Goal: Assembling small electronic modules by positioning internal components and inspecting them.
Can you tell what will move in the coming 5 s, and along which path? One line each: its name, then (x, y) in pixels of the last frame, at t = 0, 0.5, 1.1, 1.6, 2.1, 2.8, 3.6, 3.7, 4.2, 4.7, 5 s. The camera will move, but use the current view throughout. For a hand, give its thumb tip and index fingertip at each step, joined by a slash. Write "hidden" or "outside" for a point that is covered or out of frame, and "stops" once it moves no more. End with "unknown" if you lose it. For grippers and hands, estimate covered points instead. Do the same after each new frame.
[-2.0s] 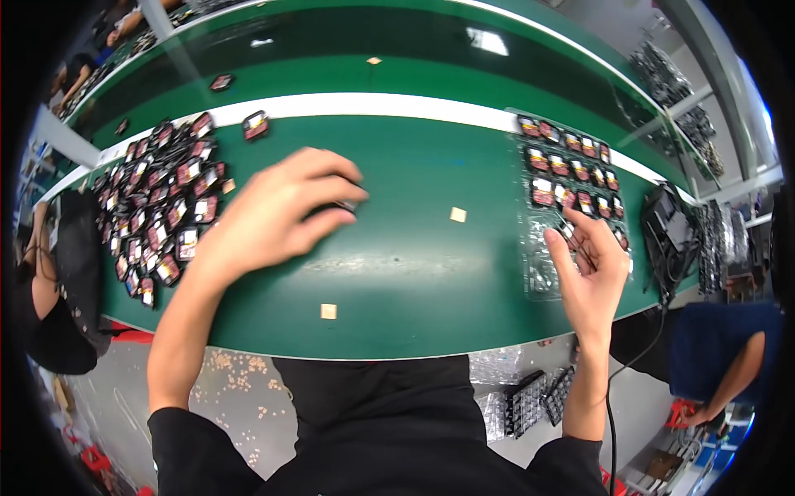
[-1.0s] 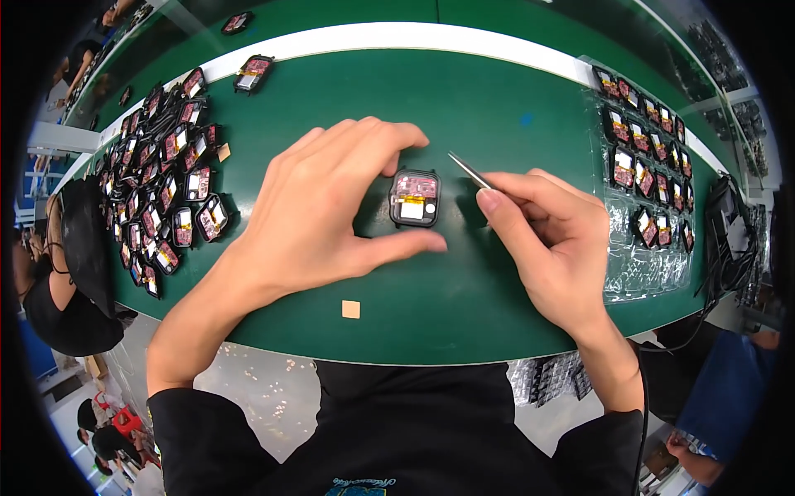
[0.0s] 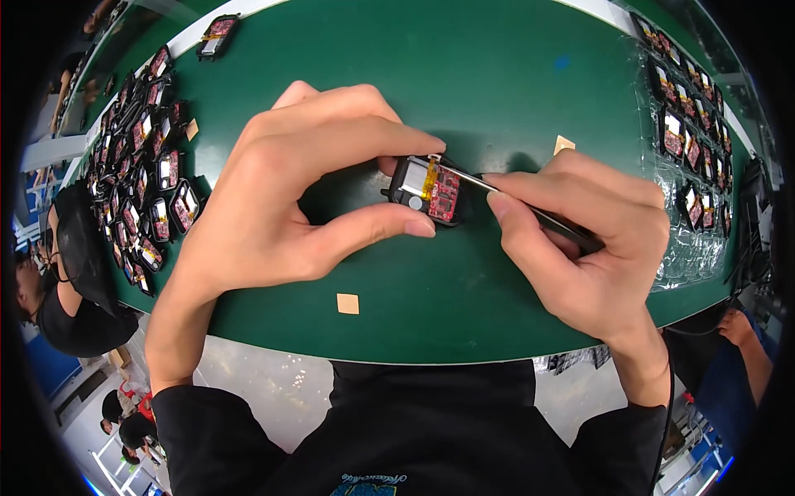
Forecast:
metal tweezers: (515, 202) (483, 181) (512, 209) (509, 212) (510, 214) (512, 214) (478, 204) (511, 215) (448, 172) (710, 223) (714, 229)
black module with red circuit board: (426, 190) (427, 182) (414, 196) (408, 201) (408, 202) (406, 200) (413, 191) (416, 189) (420, 186) (696, 205) (702, 206)
left hand: (401, 242)/(423, 149) (401, 236)/(410, 143) (388, 255)/(399, 152) (392, 266)/(404, 166) (390, 257)/(399, 166) (385, 255)/(401, 166) (391, 229)/(415, 160) (395, 230)/(422, 158) (379, 233)/(417, 132) outside outside
right hand: (508, 202)/(497, 177) (507, 199)/(495, 167) (506, 208)/(493, 182) (497, 210)/(483, 188) (495, 208)/(480, 190) (496, 206)/(480, 191) (489, 214)/(483, 197) (497, 209)/(495, 191) (430, 226)/(444, 158) (688, 221)/(710, 215) (707, 219)/(718, 212)

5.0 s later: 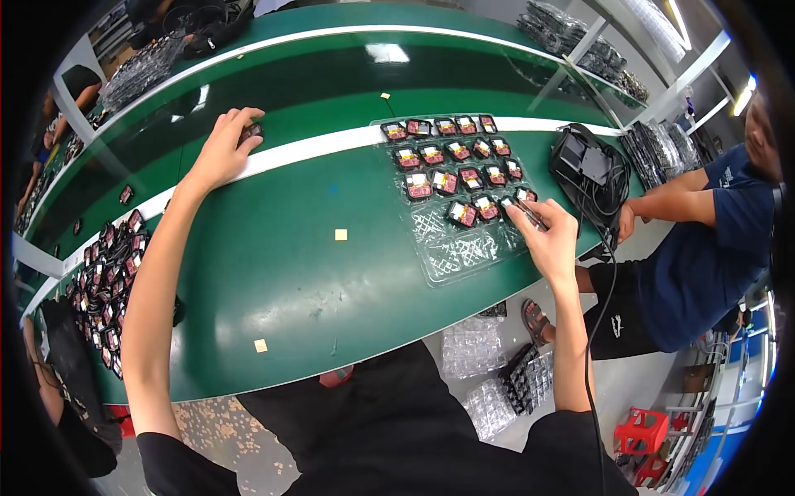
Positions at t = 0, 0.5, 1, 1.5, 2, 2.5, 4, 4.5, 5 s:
metal tweezers: (530, 213) (397, 220) (311, 254) (320, 268) (321, 266) (319, 268) (318, 271) (318, 273) (315, 248)
black module with red circuit board: (251, 131) (258, 259) (252, 266) (265, 266) (264, 265) (266, 272) stops
left hand: (257, 137)/(265, 117) (283, 273)/(275, 227) (267, 295)/(271, 252) (278, 305)/(278, 255) (278, 301)/(273, 254) (271, 309)/(273, 262) (271, 311)/(269, 269) (270, 311)/(270, 270) (274, 304)/(275, 259)
right hand: (516, 212)/(529, 200) (387, 225)/(379, 209) (313, 260)/(306, 249) (316, 270)/(312, 264) (317, 269)/(304, 255) (313, 272)/(303, 262) (311, 275)/(301, 266) (312, 276)/(301, 269) (313, 259)/(312, 251)

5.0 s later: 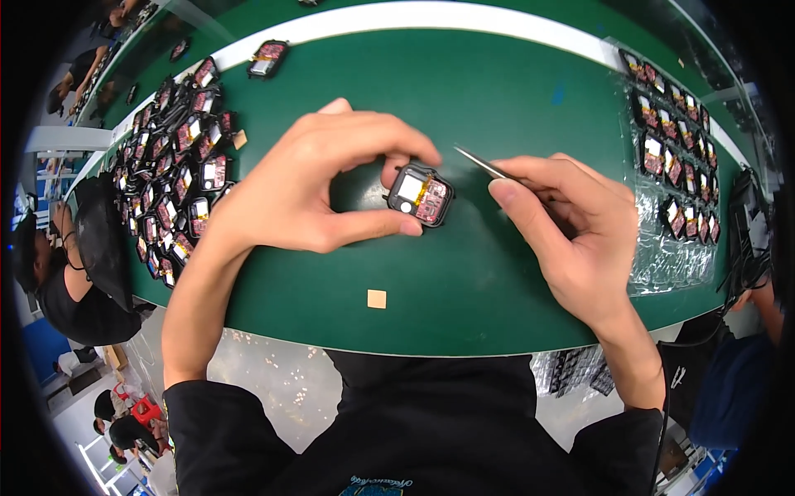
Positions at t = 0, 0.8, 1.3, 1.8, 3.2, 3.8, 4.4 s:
metal tweezers: (503, 177) (631, 213) (676, 228) (537, 155) (516, 196) (515, 204) (517, 205)
black module with red circuit board: (420, 195) (607, 212) (653, 219) stops
black module with red circuit board: hidden hidden (422, 61) (448, 158) (441, 178) (435, 189) (435, 189)
left hand: (402, 234)/(427, 170) (352, 24)/outside (413, 81)/(443, 36) (432, 193)/(443, 124) (418, 219)/(438, 146) (410, 241)/(432, 157) (413, 231)/(439, 163)
right hand: (495, 193)/(498, 181) (595, 229)/(624, 200) (657, 217)/(667, 202) (531, 165)/(520, 133) (502, 189)/(492, 163) (499, 201)/(491, 181) (505, 206)/(497, 185)

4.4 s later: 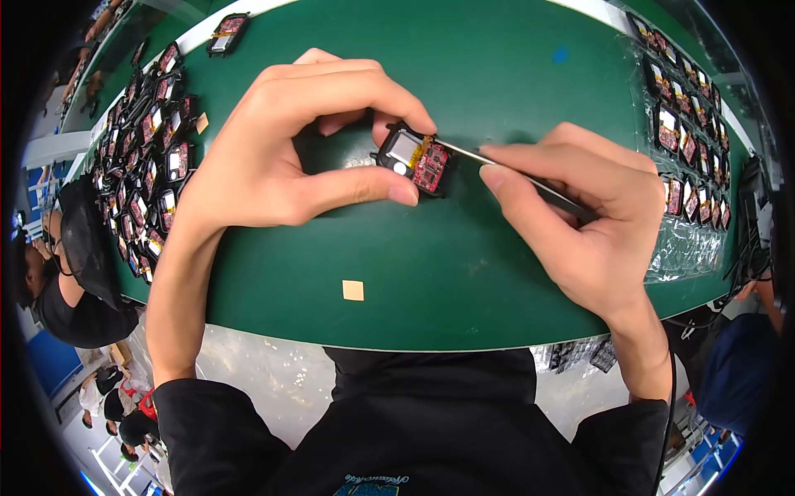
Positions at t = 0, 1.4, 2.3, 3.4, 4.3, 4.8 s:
metal tweezers: (515, 177) (711, 260) (504, 158) (474, 163) (501, 181) (497, 185)
black module with red circuit board: (415, 159) (712, 252) stops
black module with red circuit board: hidden outside (343, 158) (387, 158) (395, 173) (395, 173)
left hand: (394, 208)/(422, 129) outside (388, 193)/(407, 112) (393, 210)/(406, 125) (384, 223)/(406, 137) (383, 225)/(404, 135)
right hand: (501, 178)/(491, 153) (705, 246)/(716, 243) (491, 162)/(484, 136) (484, 173)/(468, 143) (482, 181)/(470, 156) (483, 182)/(468, 158)

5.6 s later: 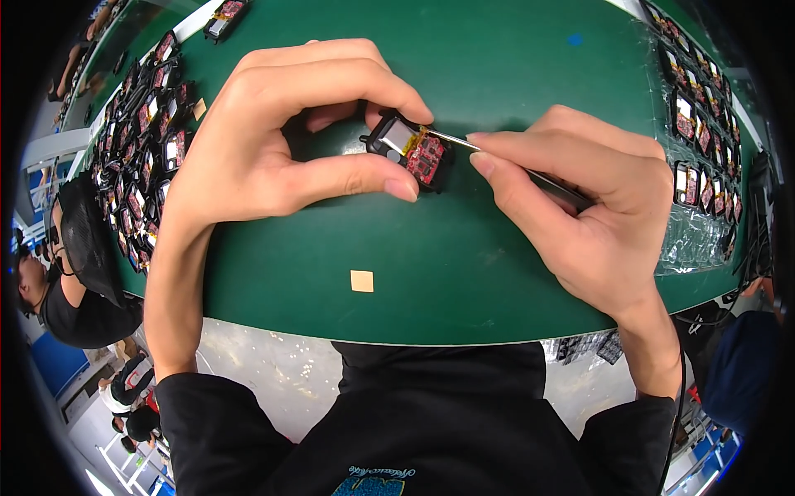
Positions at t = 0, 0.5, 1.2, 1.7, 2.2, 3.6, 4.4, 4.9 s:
metal tweezers: (512, 167) (512, 175) (493, 162) (721, 254) (625, 187) (495, 166) (519, 192) (519, 195)
black module with red circuit board: (409, 149) (404, 149) (474, 176) (713, 239) (722, 245) stops
black module with red circuit board: (173, 9) (173, 9) (173, 9) outside (422, 127) (428, 159) (414, 174) (413, 172)
left hand: (391, 207)/(408, 115) (388, 202)/(411, 110) (355, 56)/(375, 5) outside (422, 184)/(436, 98) (400, 218)/(419, 119) (395, 237)/(413, 134) (391, 223)/(413, 134)
right hand: (494, 164)/(481, 141) (501, 163)/(489, 142) (486, 204)/(513, 156) (707, 245)/(726, 239) (613, 189)/(611, 139) (516, 185)/(508, 149) (508, 189)/(492, 166) (514, 191)/(506, 165)

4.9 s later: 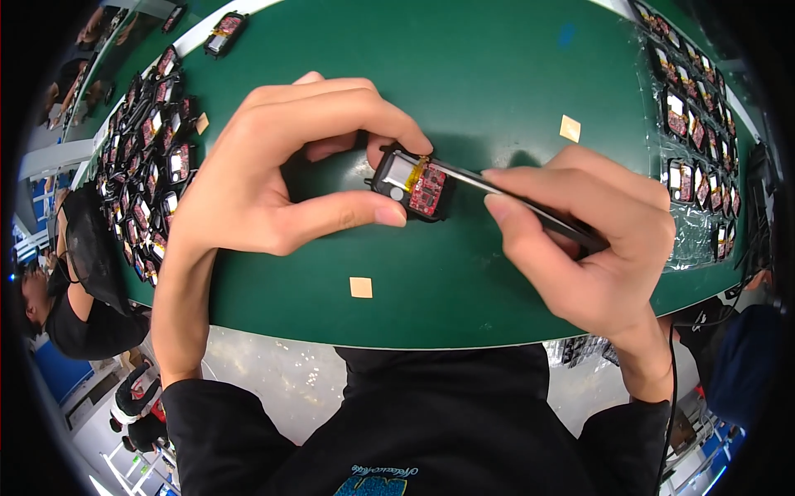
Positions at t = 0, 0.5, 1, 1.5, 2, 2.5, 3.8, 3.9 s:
metal tweezers: (515, 202) (448, 164) (720, 259) (621, 200) (525, 171) (509, 180) (505, 190) (506, 187)
black module with red circuit board: (411, 182) (429, 182) (712, 243) stops
black module with red circuit board: (225, 33) (225, 33) (240, 30) (416, 166) (408, 164) (417, 171) (405, 178) (406, 176)
left hand: (391, 232)/(411, 145) (366, 216)/(422, 120) (244, 47)/(247, 9) (417, 211)/(449, 116) (391, 200)/(415, 123) (400, 228)/(420, 130) (385, 242)/(406, 140) (385, 243)/(403, 141)
right hand: (510, 198)/(502, 173) (441, 218)/(469, 170) (695, 245)/(715, 247) (618, 204)/(622, 170) (516, 175)/(511, 153) (506, 184)/(495, 164) (496, 190)/(485, 168) (496, 187)/(484, 167)

